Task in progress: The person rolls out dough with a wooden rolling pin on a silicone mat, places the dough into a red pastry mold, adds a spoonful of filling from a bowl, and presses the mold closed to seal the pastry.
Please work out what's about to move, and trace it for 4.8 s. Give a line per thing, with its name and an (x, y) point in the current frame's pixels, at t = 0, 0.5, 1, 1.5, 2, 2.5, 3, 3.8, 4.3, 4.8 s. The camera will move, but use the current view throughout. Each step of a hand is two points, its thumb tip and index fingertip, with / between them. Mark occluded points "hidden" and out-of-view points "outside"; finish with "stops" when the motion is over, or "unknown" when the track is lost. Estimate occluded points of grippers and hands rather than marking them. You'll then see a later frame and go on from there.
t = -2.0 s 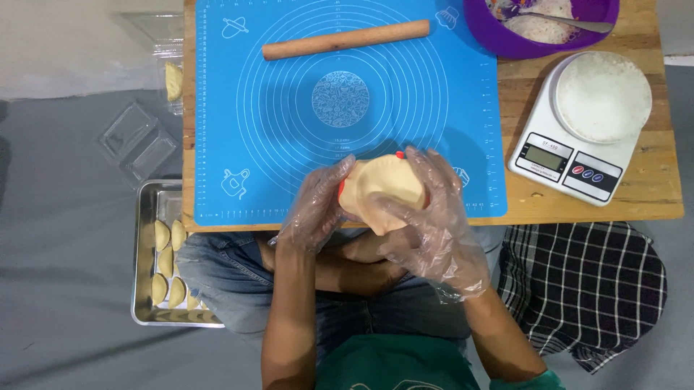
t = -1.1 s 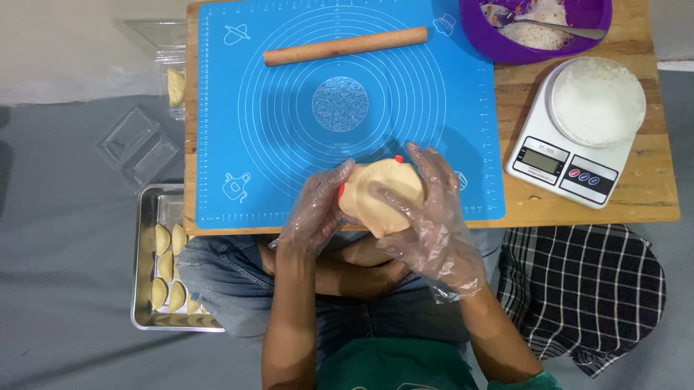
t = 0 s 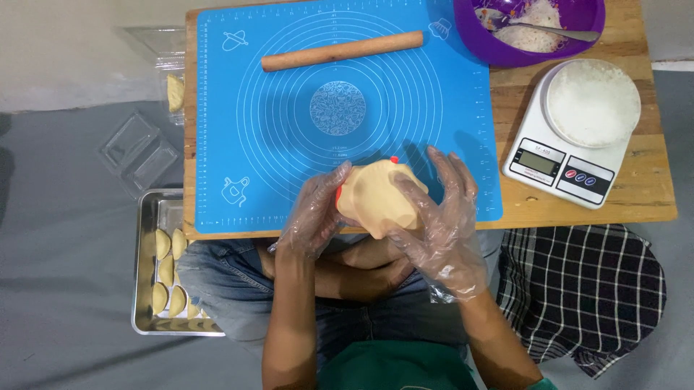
red pastry mold: (380, 195) (379, 194) (380, 195) (380, 195) (379, 196) (377, 196) (378, 196) (386, 194) (441, 125) (486, 26)
round dough wrapper: (378, 196) (380, 196) (380, 197) (379, 195) (378, 196) (376, 196) (376, 196) (386, 194) (441, 125) (484, 25)
metal spoon: (537, 27) (537, 27) (537, 27) (537, 27) (537, 27) (537, 27) (537, 27) hidden hidden outside
left hand: (347, 165)/(368, 183) (348, 164)/(370, 179) (347, 164)/(368, 182) (346, 163)/(368, 183) (346, 164)/(368, 184) (347, 163)/(364, 186) (346, 165)/(364, 186) (354, 160)/(369, 175) (407, 81)/(423, 95) outside
right hand: (386, 229)/(393, 178) (403, 239)/(400, 181) (397, 247)/(398, 203) (395, 249)/(385, 209) (390, 251)/(369, 213) (381, 252)/(366, 205) (378, 245)/(362, 193) (445, 225)/(434, 166) (597, 6)/(627, 2) outside

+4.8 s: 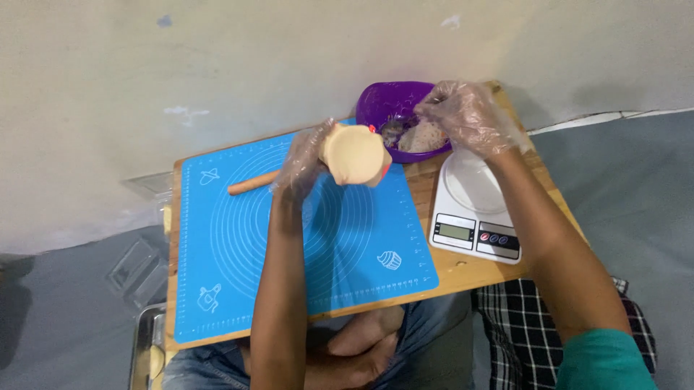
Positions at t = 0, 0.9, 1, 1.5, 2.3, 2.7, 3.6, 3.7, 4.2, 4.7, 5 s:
red pastry mold: (357, 155) (363, 168) (364, 168) (362, 170) (366, 170) (363, 167) (361, 172) (361, 174) (352, 173) (355, 181) (355, 184)
round dough wrapper: (356, 155) (362, 168) (363, 168) (361, 169) (364, 169) (362, 166) (360, 172) (360, 173) (351, 173) (354, 180) (354, 183)
metal spoon: (410, 119) (417, 93) (418, 96) (416, 100) (425, 94) (424, 92) (410, 106) (411, 107) (404, 119) (419, 104) (407, 118)
left hand: (332, 118)/(346, 137) (344, 131)/(352, 155) (344, 132)/(345, 157) (344, 132)/(355, 159) (349, 132)/(356, 158) (345, 131)/(351, 156) (345, 136)/(352, 156) (346, 138)/(350, 157) (340, 137)/(342, 162) (344, 143)/(349, 160) (347, 144)/(350, 165)
right hand: (502, 121)/(446, 93) (425, 74)/(428, 77) (428, 73)/(429, 77) (423, 72)/(427, 82) (426, 70)/(428, 79) (426, 71)/(428, 76) (425, 83)/(423, 87) (424, 80)/(423, 88) (423, 97)/(423, 102) (450, 87)/(450, 91) (411, 94)/(413, 102)

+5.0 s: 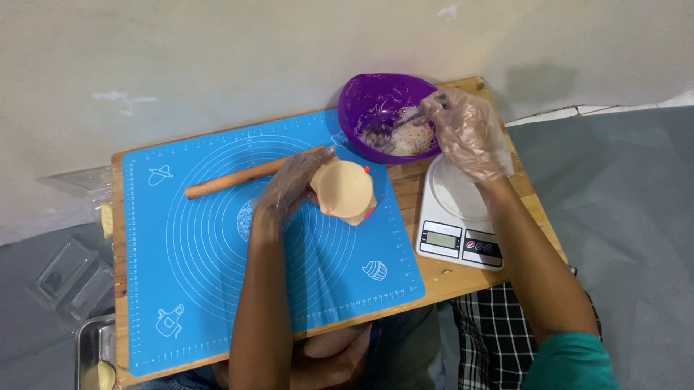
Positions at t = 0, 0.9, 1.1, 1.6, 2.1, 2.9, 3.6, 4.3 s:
red pastry mold: (345, 192) (347, 190) (346, 192) (346, 192) (348, 196) (360, 217) (362, 225) (360, 225)
round dough wrapper: (344, 191) (346, 190) (345, 192) (345, 191) (348, 195) (360, 220) stops
metal spoon: (406, 121) (425, 101) (406, 120) (409, 127) (427, 106) (402, 179) (399, 186) (411, 191)
left hand: (337, 148)/(338, 169) (341, 145)/(339, 172) (339, 148)/(340, 171) (342, 147)/(340, 172) (343, 150)/(340, 178) (364, 172)/(357, 189) (372, 181)/(362, 204) (368, 180)/(360, 200)
right hand: (413, 96)/(414, 105) (452, 88)/(452, 85) (415, 97)/(422, 101) (425, 104)/(434, 102) (460, 92)/(459, 102) (433, 152)/(423, 149) (416, 154)/(415, 157) (434, 159)/(442, 170)

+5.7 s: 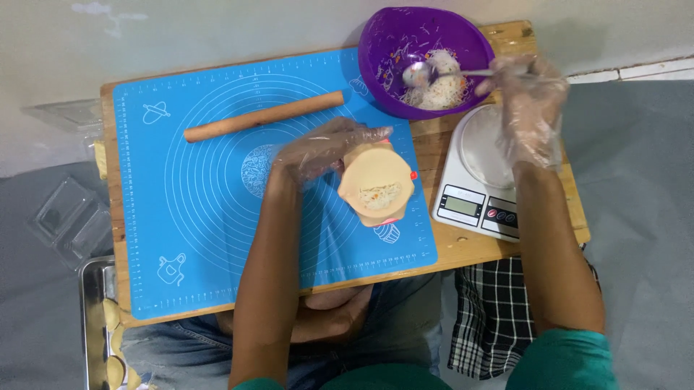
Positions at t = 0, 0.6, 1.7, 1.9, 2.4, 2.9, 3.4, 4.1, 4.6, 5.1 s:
red pastry mold: (378, 184) (399, 165) (351, 252) (355, 265) (347, 273) (348, 257) (367, 262) (357, 289) (321, 317) (298, 319)
round dough wrapper: (377, 184) (398, 163) (350, 250) (357, 263) (355, 286) (350, 282) (376, 275) (357, 287) (342, 297) (306, 309)
metal spoon: (455, 74) (439, 89) stops
left hand: (391, 130)/(384, 161) (394, 99)/(386, 130) (346, 222)/(341, 222) (345, 257)/(349, 254) (353, 298)/(356, 257) (359, 275)/(355, 226) (384, 279)/(362, 235) (349, 268)/(338, 256) (310, 301)/(312, 299) (306, 340)/(292, 284)
right hand: (495, 65)/(500, 64) (529, 166)/(528, 175) (361, 266)/(372, 247) (355, 266)/(373, 256) (372, 278)/(352, 233) (368, 270)/(353, 233) (396, 290)/(379, 268) (368, 297)/(353, 248) (332, 349)/(347, 291) (299, 347)/(321, 298)

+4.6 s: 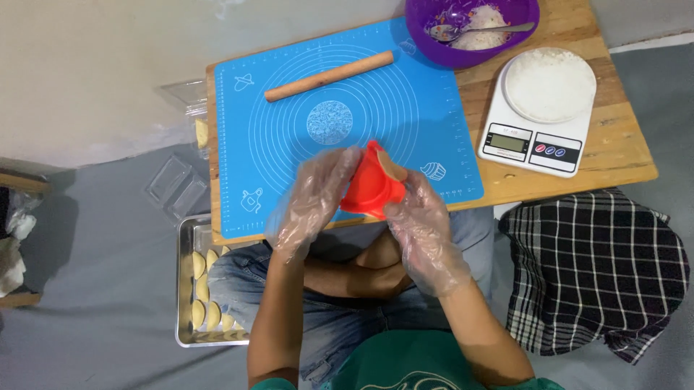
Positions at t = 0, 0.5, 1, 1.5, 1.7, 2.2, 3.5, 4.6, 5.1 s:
red pastry mold: (372, 183) (355, 200) (361, 199) (357, 208) (357, 209) (359, 212) (373, 216) (379, 190) (366, 193)
round dough wrapper: (389, 166) (360, 192) (364, 199) (354, 204) (353, 205) (355, 209) (371, 215) (383, 186) hidden
left hand: (364, 153)/(365, 177) (360, 200)/(349, 169) (356, 207)/(352, 175) (325, 177)/(350, 192) (331, 176)/(350, 188) (326, 176)/(342, 180) (333, 186)/(361, 202) (392, 206)/(367, 172) (372, 205)/(365, 179)
right hand: (381, 206)/(394, 171) (354, 232)/(373, 192) (361, 227)/(377, 197) (347, 222)/(359, 199) (348, 221)/(361, 199) (350, 219)/(360, 195) (375, 200)/(390, 192) (411, 175)/(402, 162) (377, 189)/(379, 187)

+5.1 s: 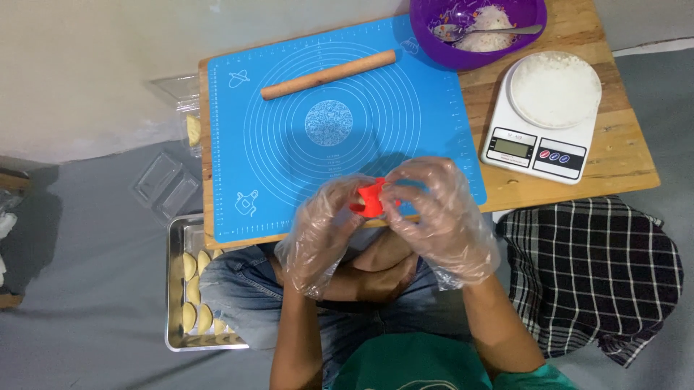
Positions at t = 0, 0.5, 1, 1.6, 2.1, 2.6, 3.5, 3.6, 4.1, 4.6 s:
red pastry mold: (371, 199) (368, 202) (373, 178) (344, 170) (355, 162) stops
small dough scrap: hidden (408, 216) (395, 207) (445, 180) (501, 233) (570, 266) (624, 317) (613, 332) hidden hidden
black checkered cloth: (589, 277) (589, 277) (589, 277) (589, 277) (589, 277) (589, 277) (595, 263) (609, 256) (636, 240) (614, 268)
left hand: (378, 212)/(372, 186) (373, 205)/(371, 190) (357, 156)/(390, 165) (346, 149)/(345, 153) (366, 148)/(336, 166) (523, 260)/(497, 265) (558, 327)/(559, 322) (603, 309)/(615, 294) outside (560, 338)/(551, 337)
right hand: (385, 198)/(388, 195) (405, 217)/(384, 197) (401, 209)/(403, 213) (443, 181)/(452, 164) (497, 238)/(510, 220) (556, 260)/(566, 258) (608, 309)/(624, 309) (590, 326)/(603, 317) (544, 306)/(545, 301) (516, 368)/(525, 374)

